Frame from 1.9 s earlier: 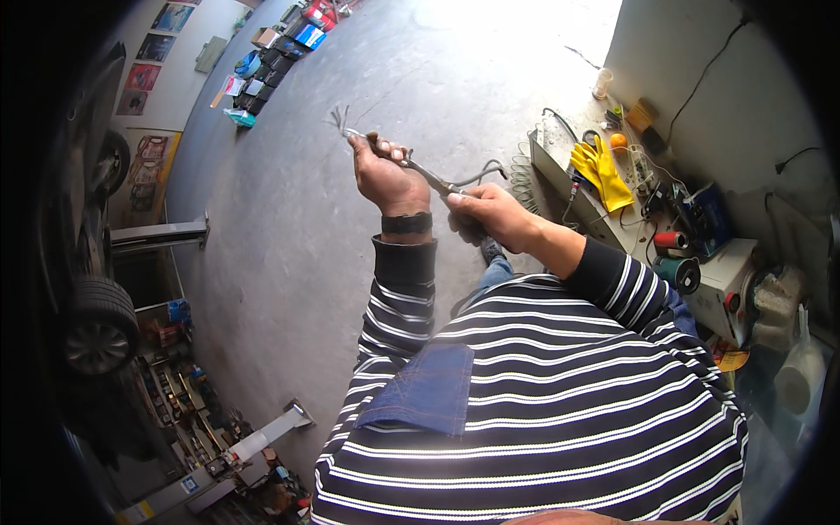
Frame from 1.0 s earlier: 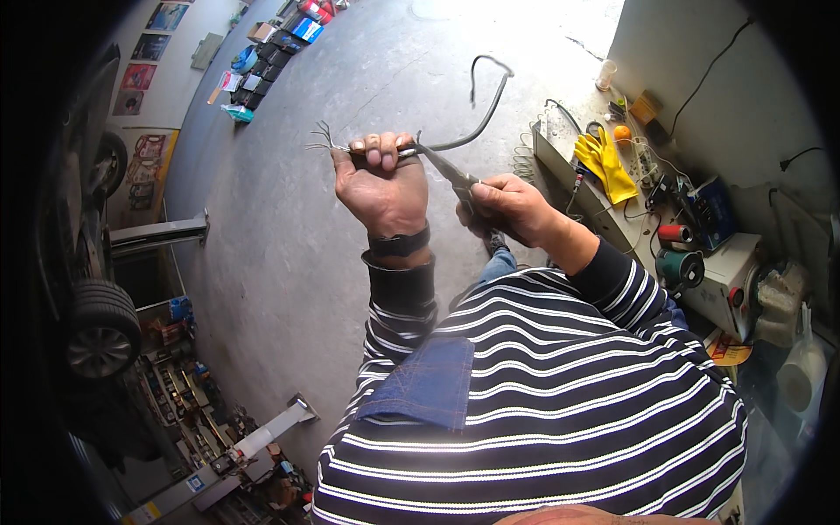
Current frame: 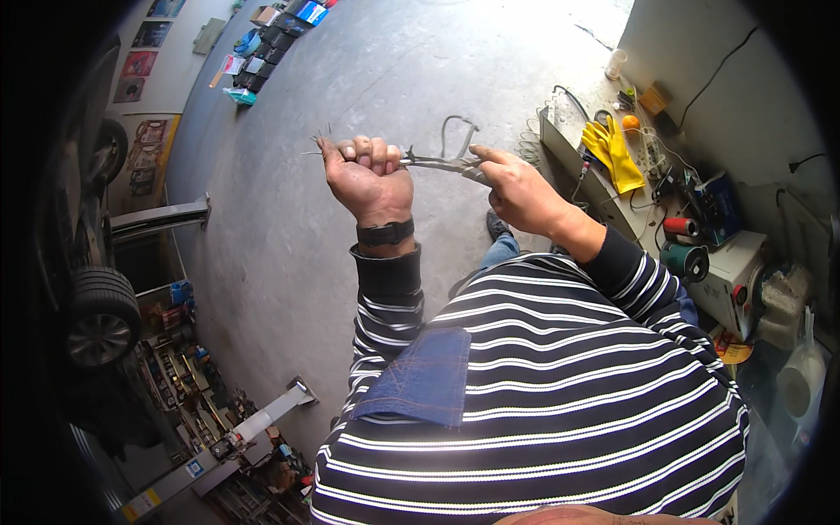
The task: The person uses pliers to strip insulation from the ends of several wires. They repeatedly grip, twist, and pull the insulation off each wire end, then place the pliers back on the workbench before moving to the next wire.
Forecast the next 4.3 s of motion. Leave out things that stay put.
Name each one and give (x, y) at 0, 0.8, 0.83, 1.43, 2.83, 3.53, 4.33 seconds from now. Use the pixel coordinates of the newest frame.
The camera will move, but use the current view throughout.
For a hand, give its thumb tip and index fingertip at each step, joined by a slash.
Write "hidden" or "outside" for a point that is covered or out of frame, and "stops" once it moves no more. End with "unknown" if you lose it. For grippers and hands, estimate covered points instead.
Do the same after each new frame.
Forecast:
black multi-core cable with frayed end: (440, 159) (452, 147) (449, 143) (440, 95) (459, 142) (465, 160) (467, 119)
long-nose pliers: (462, 167) (460, 181) (457, 179) (467, 175) (481, 158) (482, 156) (467, 169)
left hand: (318, 141)/(350, 156) (302, 132)/(345, 154) (298, 135)/(342, 155) (349, 138)/(388, 165) (310, 144)/(353, 171) (318, 130)/(354, 164) (290, 140)/(341, 164)
right hand: (497, 185)/(485, 175) (478, 213)/(469, 213) (480, 213)/(473, 211) (484, 212)/(480, 207) (515, 179)/(504, 170) (509, 160)/(509, 156) (498, 207)/(480, 202)

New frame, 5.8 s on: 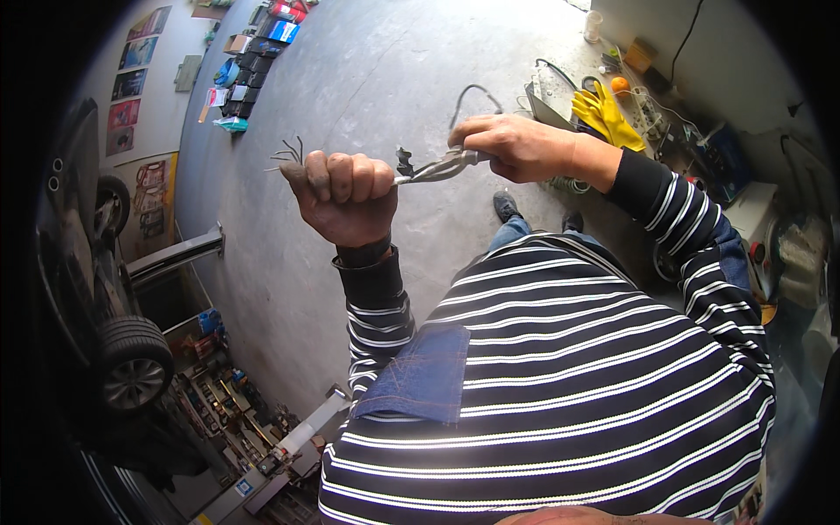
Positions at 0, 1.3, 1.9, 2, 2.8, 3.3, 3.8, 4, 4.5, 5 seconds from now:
black multi-core cable with frayed end: (440, 176) (425, 112) (440, 216) (440, 225) (455, 158) (451, 154) (471, 165) (476, 175) (478, 181) (482, 179)
long-nose pliers: (459, 157) (438, 166) (446, 179) (441, 182) (447, 178) (485, 159) (490, 162) (496, 164) (497, 170) (498, 159)
left hand: (278, 168)/(319, 198) (287, 167)/(328, 176) (349, 136)/(379, 145) (345, 138)/(374, 148) (334, 136)/(365, 158) (328, 137)/(372, 159) (328, 134)/(372, 166) (333, 131)/(373, 167) (333, 134)/(374, 172) (333, 136)/(369, 177)
right hand: (488, 156)/(471, 152) (457, 199)/(446, 198) (457, 207)/(457, 210) (455, 209)/(453, 213) (462, 204)/(459, 207) (513, 181)/(500, 170) (523, 181)/(512, 169) (526, 179)/(514, 168) (527, 185)/(515, 173) (528, 164)/(518, 158)

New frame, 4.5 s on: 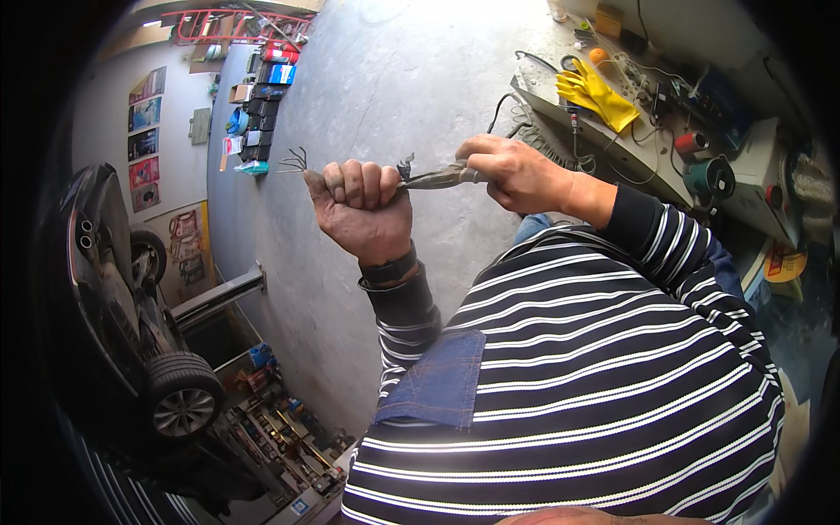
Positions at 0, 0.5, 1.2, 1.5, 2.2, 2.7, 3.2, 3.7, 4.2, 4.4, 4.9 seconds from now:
black multi-core cable with frayed end: (433, 186) (435, 185) (434, 182) (433, 180) (433, 184) (432, 186) (432, 184) (431, 182) (410, 148) (406, 138) (389, 142)
long-nose pliers: (459, 172) (458, 161) (454, 157) (454, 154) (453, 157) (456, 159) (457, 159) (457, 158) (437, 194) (435, 195) (459, 187)
right hand: (494, 179)/(476, 171) (489, 159)/(475, 156) (485, 150)/(473, 150) (485, 149)/(478, 148) (485, 157)/(468, 152) (483, 158)/(472, 153) (482, 151)/(473, 151) (489, 157)/(476, 152) (482, 212)/(471, 216) (481, 216)/(472, 216) (468, 191)/(466, 193)

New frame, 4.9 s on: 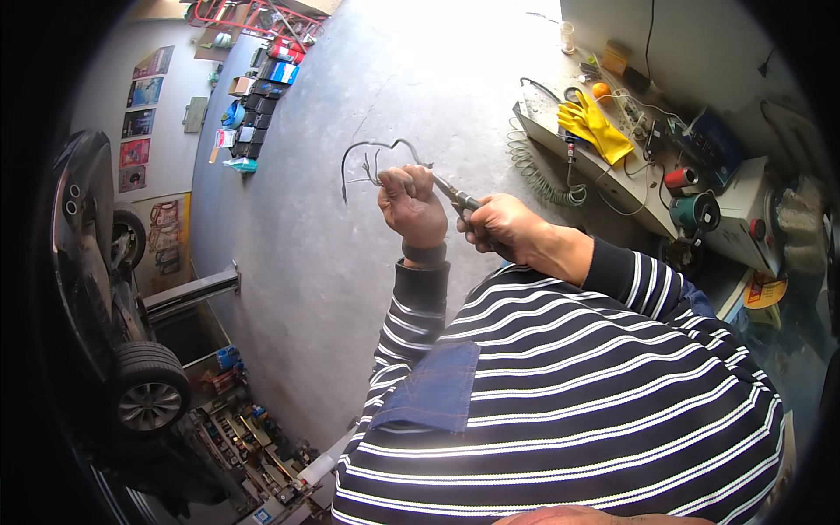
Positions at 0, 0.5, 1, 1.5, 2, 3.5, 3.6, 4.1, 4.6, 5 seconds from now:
black multi-core cable with frayed end: (408, 146) (422, 207) (432, 204) (460, 190) (492, 171) (429, 103) (424, 103) (420, 115) (429, 147) (436, 150)
long-nose pliers: (463, 201) (553, 158) (675, 276) (695, 280) (596, 184) (449, 102) (454, 98) (463, 99) (464, 109) (466, 118)
left hand: (386, 180)/(414, 202) (349, 210)/(372, 228) (340, 174)/(367, 194) (366, 164)/(389, 184) (375, 148)/(406, 164) (427, 108)/(438, 101) (417, 106)/(427, 101) (413, 113)/(423, 97) (406, 111)/(422, 91) (412, 115)/(426, 94)
right hand: (472, 206)/(469, 208) (557, 178)/(554, 180) (661, 281)/(657, 283) (681, 287)/(680, 287) (595, 200)/(590, 190) (436, 123)/(433, 120) (444, 117)/(442, 115) (460, 120)/(462, 116) (486, 126)/(476, 115) (490, 134)/(484, 124)

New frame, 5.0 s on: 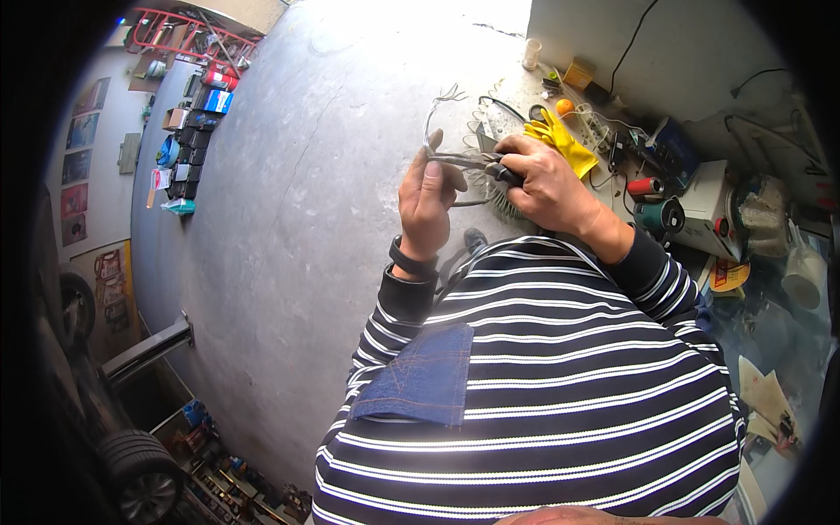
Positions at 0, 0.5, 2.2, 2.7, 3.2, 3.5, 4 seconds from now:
black multi-core cable with frayed end: (457, 202) (460, 211) (449, 179) (447, 203) (434, 191) (431, 189) (433, 169)
long-nose pliers: (486, 164) (485, 170) (474, 158) (469, 170) (450, 182) (445, 189) (452, 179)
left hand: (431, 162)/(437, 135) (436, 171)/(436, 138) (407, 149)/(416, 143) (395, 152)/(409, 148) (353, 155)/(369, 147) (346, 156)/(363, 149) (346, 148)/(359, 140)
right hand: (513, 183)/(505, 171) (509, 182)/(502, 172) (503, 173)/(497, 162) (494, 188)/(485, 178) (482, 197)/(474, 190) (476, 204)/(471, 202) (475, 207)/(467, 208)

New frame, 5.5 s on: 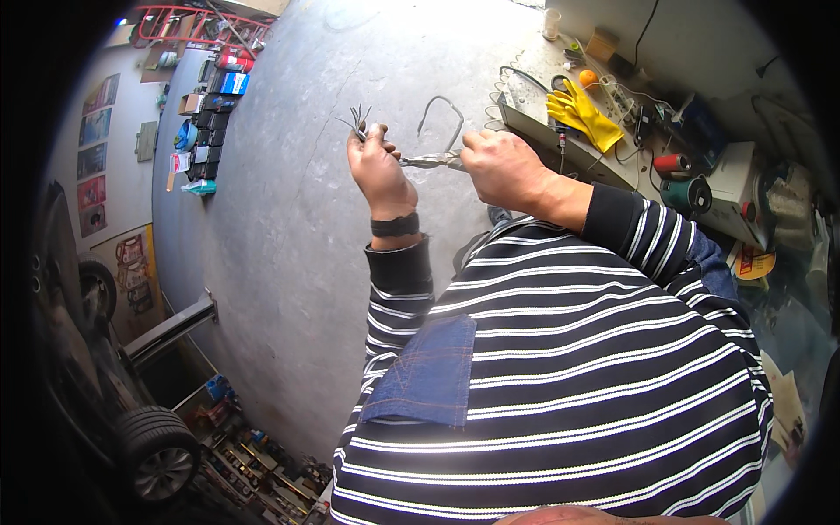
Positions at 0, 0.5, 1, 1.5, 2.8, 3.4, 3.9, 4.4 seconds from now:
black multi-core cable with frayed end: (433, 163) (428, 136) (428, 154) (431, 175) (443, 175) (452, 175) (467, 173) (460, 181)
long-nose pliers: (446, 160) (446, 170) (512, 91) (622, 192) (713, 269) (715, 268) (728, 245) (729, 239)
left hand: (367, 127)/(377, 124) (328, 137)/(350, 130) (315, 170)/(337, 160) (336, 148)/(350, 144) (343, 132)/(359, 136) (348, 128)/(365, 140) (363, 122)/(378, 135) (361, 128)/(376, 127)
right hand: (478, 170)/(479, 168) (464, 188)/(460, 195) (529, 119)/(513, 120) (618, 210)/(617, 215) (709, 282)/(708, 284) (712, 279)/(710, 283) (726, 257)/(725, 260) (726, 250)/(724, 253)

